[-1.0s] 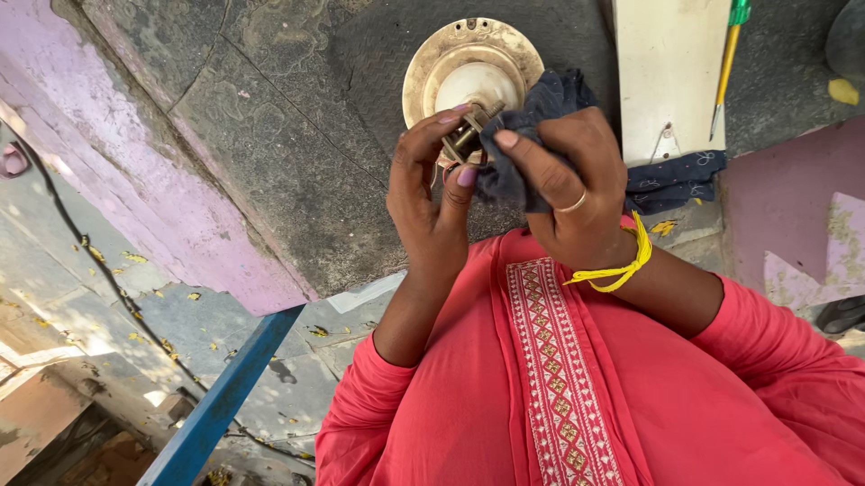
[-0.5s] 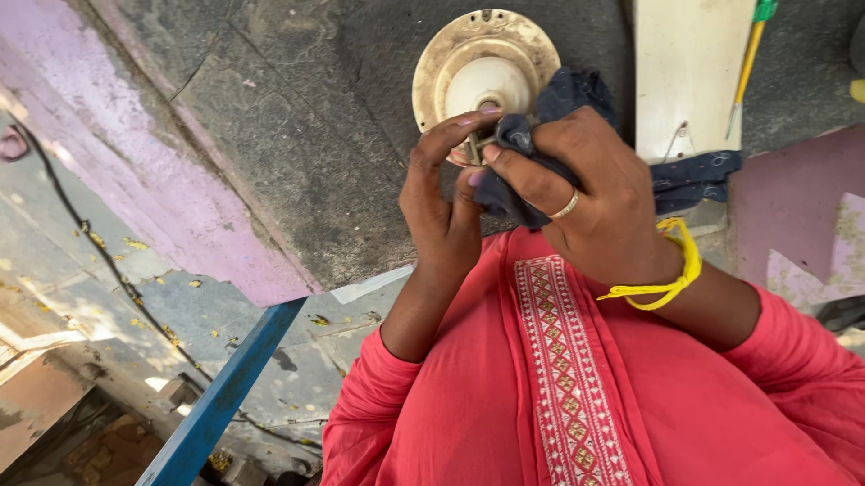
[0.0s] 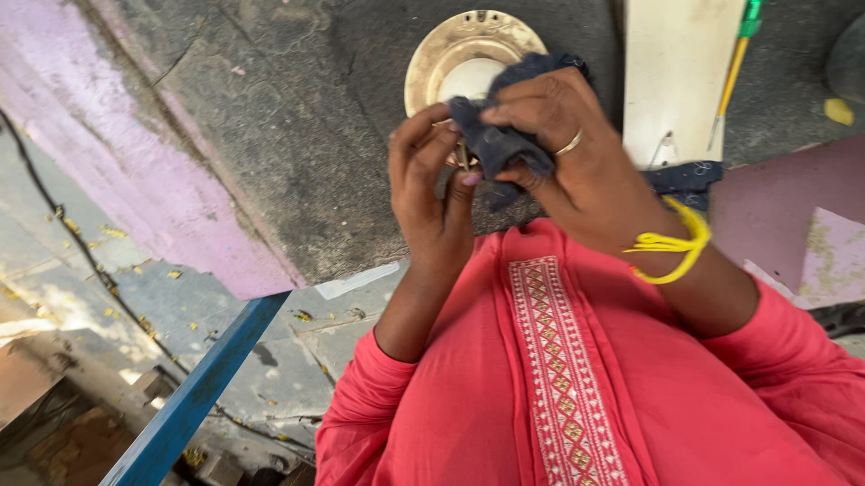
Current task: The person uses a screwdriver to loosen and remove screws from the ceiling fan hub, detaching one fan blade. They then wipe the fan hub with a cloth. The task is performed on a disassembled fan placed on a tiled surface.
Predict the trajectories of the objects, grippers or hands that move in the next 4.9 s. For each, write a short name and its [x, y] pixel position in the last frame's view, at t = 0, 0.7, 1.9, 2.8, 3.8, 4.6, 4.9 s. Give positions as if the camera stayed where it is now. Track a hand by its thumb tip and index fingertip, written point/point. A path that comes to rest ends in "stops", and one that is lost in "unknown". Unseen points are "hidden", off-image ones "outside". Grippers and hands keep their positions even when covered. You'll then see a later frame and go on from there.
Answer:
dark blue patterned cloth: [520, 121] [612, 114] [687, 135] [677, 127] [685, 120] [708, 121] [692, 112]
left hand: [480, 159]/[458, 126] [487, 150]/[485, 132] [542, 201]/[510, 122] [539, 189]/[507, 128] [523, 180]/[505, 151] [553, 224]/[520, 166] [576, 225]/[560, 168]
right hand: [489, 177]/[492, 116] [524, 190]/[526, 164] [534, 159]/[554, 110] [519, 177]/[557, 117] [531, 182]/[577, 113] [568, 191]/[612, 142] [572, 190]/[619, 139]

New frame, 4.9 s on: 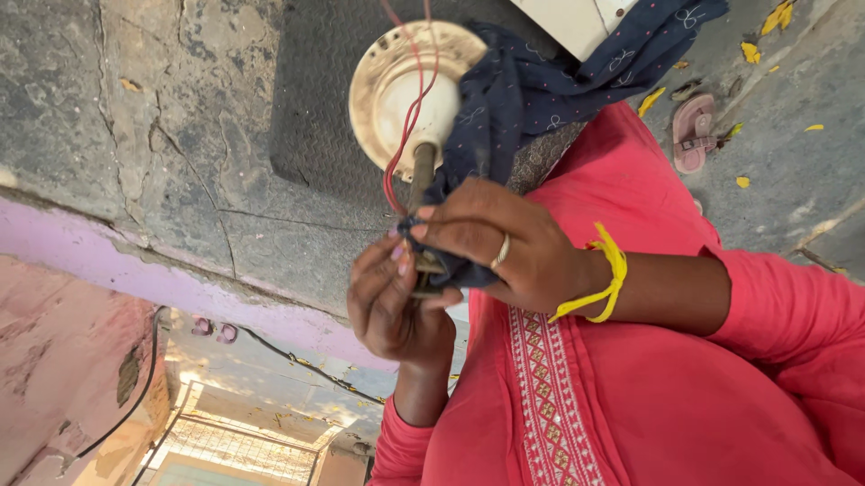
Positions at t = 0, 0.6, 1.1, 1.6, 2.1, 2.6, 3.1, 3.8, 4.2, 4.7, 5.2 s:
dark blue patterned cloth: [507, 115] [740, 184] [744, 109] [692, 130] [697, 131] [668, 143] [669, 224] [534, 292] [488, 350] [534, 381] [559, 360]
green-handled screwdriver with yellow shaft: hidden outside outside outside outside outside [579, 140] [515, 132] stops
left hand: [467, 298]/[415, 260] [621, 338]/[630, 353] outside outside outside outside [573, 154]/[535, 130] [544, 257]/[540, 235] [552, 332]/[513, 329] [531, 353]/[485, 358] [528, 340]/[491, 348]
right hand: [436, 276]/[420, 230] [745, 257]/[786, 240] outside [776, 6]/outside outside [718, 68]/[745, 20] [691, 149]/[672, 131] [480, 322]/[480, 314] [449, 392]/[445, 362] [515, 397]/[516, 353] [543, 357]/[560, 354]

